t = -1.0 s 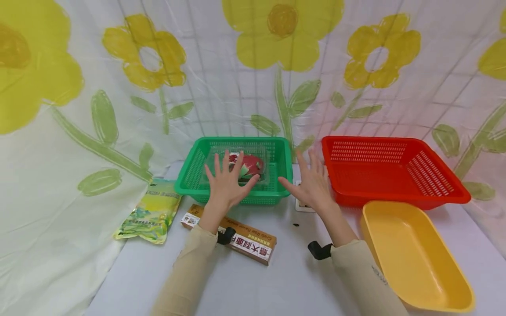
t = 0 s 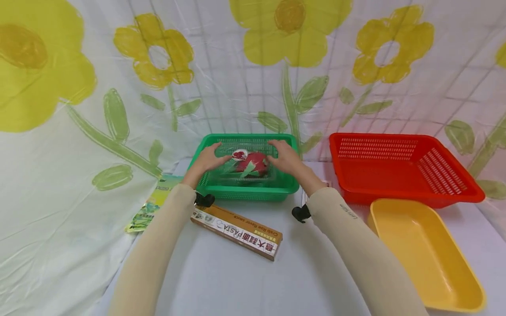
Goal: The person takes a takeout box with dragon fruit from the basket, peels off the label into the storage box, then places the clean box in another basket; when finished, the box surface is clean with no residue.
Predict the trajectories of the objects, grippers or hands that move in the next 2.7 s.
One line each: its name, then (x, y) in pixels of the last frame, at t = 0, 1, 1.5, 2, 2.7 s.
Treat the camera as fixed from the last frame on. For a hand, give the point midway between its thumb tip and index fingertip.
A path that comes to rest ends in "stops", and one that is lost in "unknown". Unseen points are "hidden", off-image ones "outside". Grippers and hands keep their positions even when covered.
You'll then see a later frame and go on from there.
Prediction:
clear takeout box with dragon fruit: (246, 164) (245, 165) (245, 165) (243, 159) (259, 144)
round red and white label sticker: (240, 154) (238, 156) (239, 156) (238, 148) (256, 134)
left hand: (222, 149) (213, 153) (212, 153) (210, 146) (223, 132)
right hand: (264, 150) (266, 153) (267, 153) (269, 144) (296, 131)

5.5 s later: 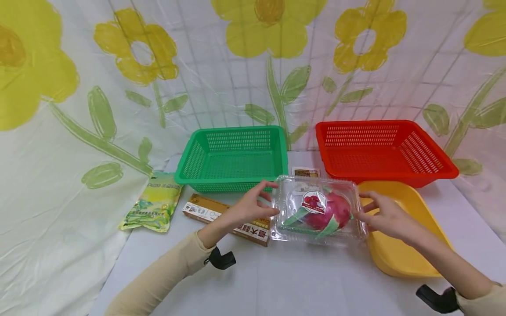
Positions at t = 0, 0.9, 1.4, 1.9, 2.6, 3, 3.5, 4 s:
left hand: (276, 200) (277, 206) (278, 204) (279, 203) (298, 204) (299, 208) (299, 210) (293, 206)
right hand: (352, 206) (353, 216) (352, 215) (351, 213) (341, 199) (327, 199) (320, 201) (320, 202)

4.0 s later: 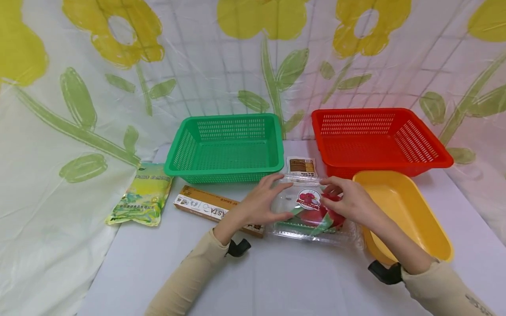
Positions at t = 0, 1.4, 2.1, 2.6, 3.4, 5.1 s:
round red and white label sticker: (309, 199) (308, 200) (309, 199) (321, 193) (369, 182) (374, 199)
right hand: (318, 195) (312, 197) (311, 194) (326, 190) (376, 178) (382, 194)

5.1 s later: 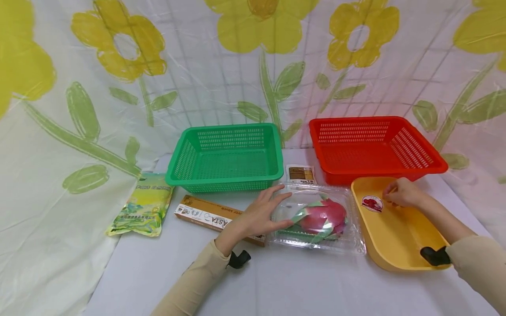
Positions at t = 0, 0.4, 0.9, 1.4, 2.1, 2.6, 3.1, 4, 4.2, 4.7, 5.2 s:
clear takeout box with dragon fruit: (315, 217) (315, 217) (315, 217) (316, 216) (317, 217) (316, 217) (314, 216) (333, 210) (340, 203) (347, 176) (354, 154)
right hand: (381, 199) (377, 194) (364, 200) (355, 208) (350, 211) (348, 212) (346, 210) (373, 198) (381, 192) (390, 166) (393, 143)

